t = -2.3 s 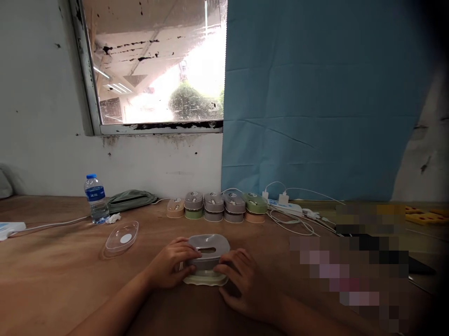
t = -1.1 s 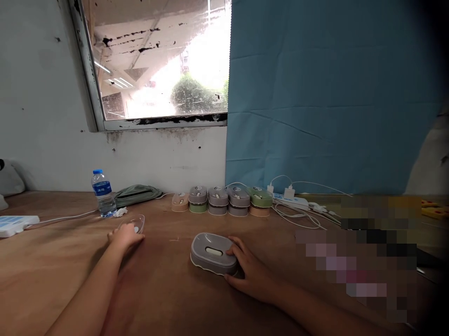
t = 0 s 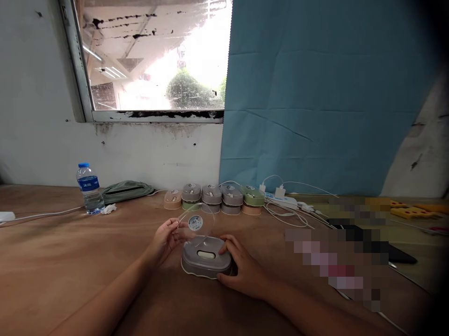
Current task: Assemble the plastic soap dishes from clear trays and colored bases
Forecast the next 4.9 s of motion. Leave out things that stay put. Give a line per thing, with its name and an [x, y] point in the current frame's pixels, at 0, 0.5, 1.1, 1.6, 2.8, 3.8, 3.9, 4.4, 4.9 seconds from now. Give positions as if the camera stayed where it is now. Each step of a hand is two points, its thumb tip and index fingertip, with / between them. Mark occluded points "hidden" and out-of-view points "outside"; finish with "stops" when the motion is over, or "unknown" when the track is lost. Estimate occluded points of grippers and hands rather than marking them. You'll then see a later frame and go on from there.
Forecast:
clear plastic lid with sticker: [196, 224] [211, 242] [218, 237] [208, 246] [207, 247] [207, 247] [207, 247] [207, 247] [209, 241]
left hand: [179, 222]/[180, 225] [208, 280]/[203, 276] [190, 253]/[188, 219] [186, 278]/[186, 224] [186, 276]/[191, 238] [186, 276]/[190, 239] [187, 276]/[190, 239] [186, 278]/[191, 236] [189, 257]/[196, 228]
right hand: [224, 276]/[220, 256] [213, 289]/[220, 237] [224, 264]/[226, 226] [219, 267]/[219, 230] [219, 278]/[213, 239] [220, 280]/[211, 239] [221, 280]/[211, 239] [219, 281]/[212, 241] [224, 269]/[216, 235]

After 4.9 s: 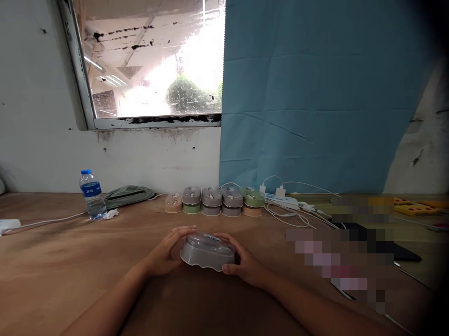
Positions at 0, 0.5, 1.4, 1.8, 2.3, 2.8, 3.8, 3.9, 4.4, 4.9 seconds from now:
gray slotted soap dish shell: [208, 254] [206, 250] [171, 192] [174, 195] stops
clear plastic lid with sticker: [208, 243] [206, 239] [171, 188] [174, 191] stops
left hand: [189, 260]/[195, 231] [184, 251]/[191, 230] [165, 200]/[165, 188] [169, 203]/[173, 191] [172, 204]/[174, 191] [172, 208]/[172, 199] [196, 250]/[194, 256] [195, 250]/[193, 255] [192, 247]/[190, 252] [191, 247]/[190, 252]
right hand: [224, 271]/[216, 237] [226, 259]/[218, 232] [221, 258]/[217, 258] [220, 262]/[217, 261] [219, 263]/[217, 263] [222, 256]/[220, 255] [240, 232]/[245, 237] stops

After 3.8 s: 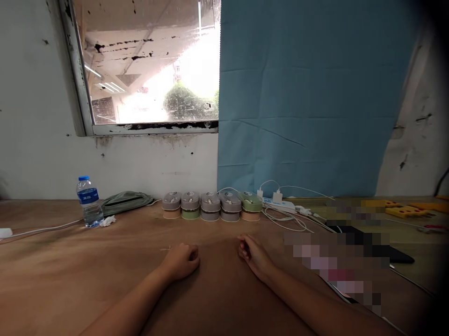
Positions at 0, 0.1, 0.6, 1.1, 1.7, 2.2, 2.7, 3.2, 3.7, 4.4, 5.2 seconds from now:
gray slotted soap dish shell: [171, 201] [171, 201] [171, 201] [171, 201] [171, 201] [173, 200] [153, 203] [209, 243] [212, 262] stops
clear plastic lid with sticker: [171, 197] [171, 197] [171, 197] [171, 197] [171, 197] [173, 197] [151, 201] [209, 236] [212, 252] [211, 250] [159, 212]
left hand: [196, 257]/[193, 264] [194, 257]/[193, 263] [191, 253]/[189, 259] [190, 254]/[190, 259] [177, 226]/[177, 225] [177, 205]/[167, 196] [158, 208]/[143, 206] [196, 252]/[192, 234] unknown
right hand: [239, 238]/[244, 243] [239, 238]/[244, 243] [238, 240]/[243, 245] [237, 239]/[243, 245] [238, 238]/[242, 243] [238, 239]/[242, 243] [238, 239]/[242, 244] [237, 241]/[240, 242] [232, 249]/[229, 240] [224, 262]/[225, 234] [228, 253]/[224, 240]

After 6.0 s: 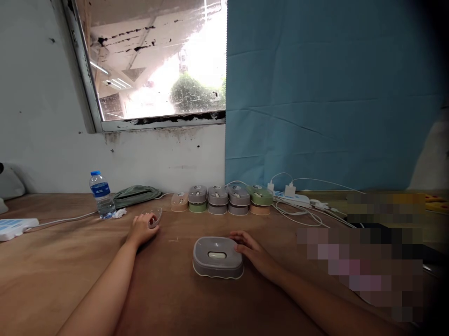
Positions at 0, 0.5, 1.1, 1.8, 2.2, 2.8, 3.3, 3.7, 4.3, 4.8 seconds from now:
gray slotted soap dish shell: [217, 258] [218, 258] [218, 257] [220, 257] [220, 257] [219, 259] [218, 258] [218, 257] [218, 257] [214, 243]
clear plastic lid with sticker: [152, 217] [150, 216] [149, 217] [152, 219] [165, 219] [141, 226] [139, 222] [139, 223] [135, 223] [135, 223]
cream soap dish base: [217, 257] [218, 257] [217, 257] [216, 252] [216, 251] [217, 257] [217, 256] [217, 255] [217, 257] [218, 268]
left hand: [157, 226]/[157, 222] [155, 224]/[155, 223] [152, 224]/[153, 224] [163, 229]/[161, 232] [170, 235]/[169, 238] [149, 236]/[147, 240] [142, 232]/[144, 231] [143, 229]/[144, 225] [215, 279]/[212, 236] [210, 256]/[206, 236]
right hand: [235, 245]/[231, 235] [234, 245]/[231, 235] [234, 245]/[231, 236] [227, 269]/[222, 235] [229, 269]/[223, 235] [233, 281]/[226, 238] [232, 282]/[226, 239] [231, 279]/[227, 238] [231, 282]/[228, 234] [233, 289]/[229, 226]

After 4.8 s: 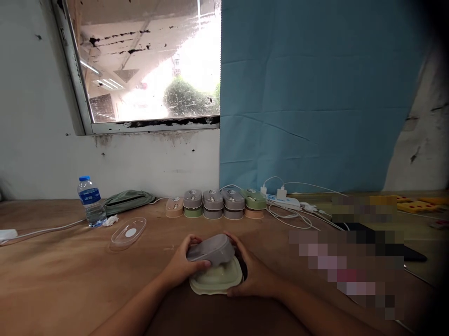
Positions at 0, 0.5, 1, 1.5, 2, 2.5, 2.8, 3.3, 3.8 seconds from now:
gray slotted soap dish shell: [211, 250] [178, 227] [145, 195] [147, 210] stops
cream soap dish base: [216, 277] [215, 271] [216, 278] [215, 280] [218, 280] [218, 276] [219, 268] stops
left hand: [208, 265]/[203, 243] [167, 224]/[180, 229] [153, 195]/[142, 199] [157, 208]/[140, 209] [160, 220]/[152, 213] [153, 224]/[150, 222] [150, 229]/[148, 227] [150, 234]/[149, 233] [150, 235]/[150, 233]
right hand: [232, 298]/[226, 233] [233, 300]/[222, 244] [232, 297]/[221, 251] [236, 300]/[220, 253] [230, 292]/[220, 247] [230, 287]/[221, 245] [232, 283]/[223, 244] stops

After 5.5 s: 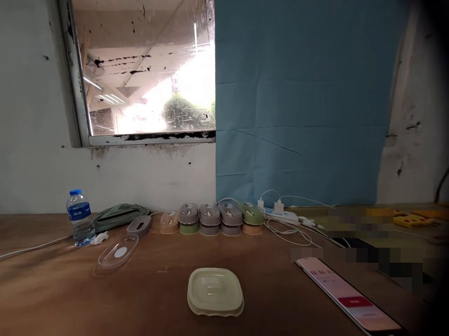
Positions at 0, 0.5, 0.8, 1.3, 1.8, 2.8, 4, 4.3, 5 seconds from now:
cream soap dish base: [215, 292] [215, 292] [215, 292] [226, 292] [217, 292] [224, 280] [164, 244] [161, 228] [159, 226]
peach soap dish with clear lid: [169, 222] [169, 222] [169, 222] [169, 222] [171, 222] [180, 254] [225, 274] stops

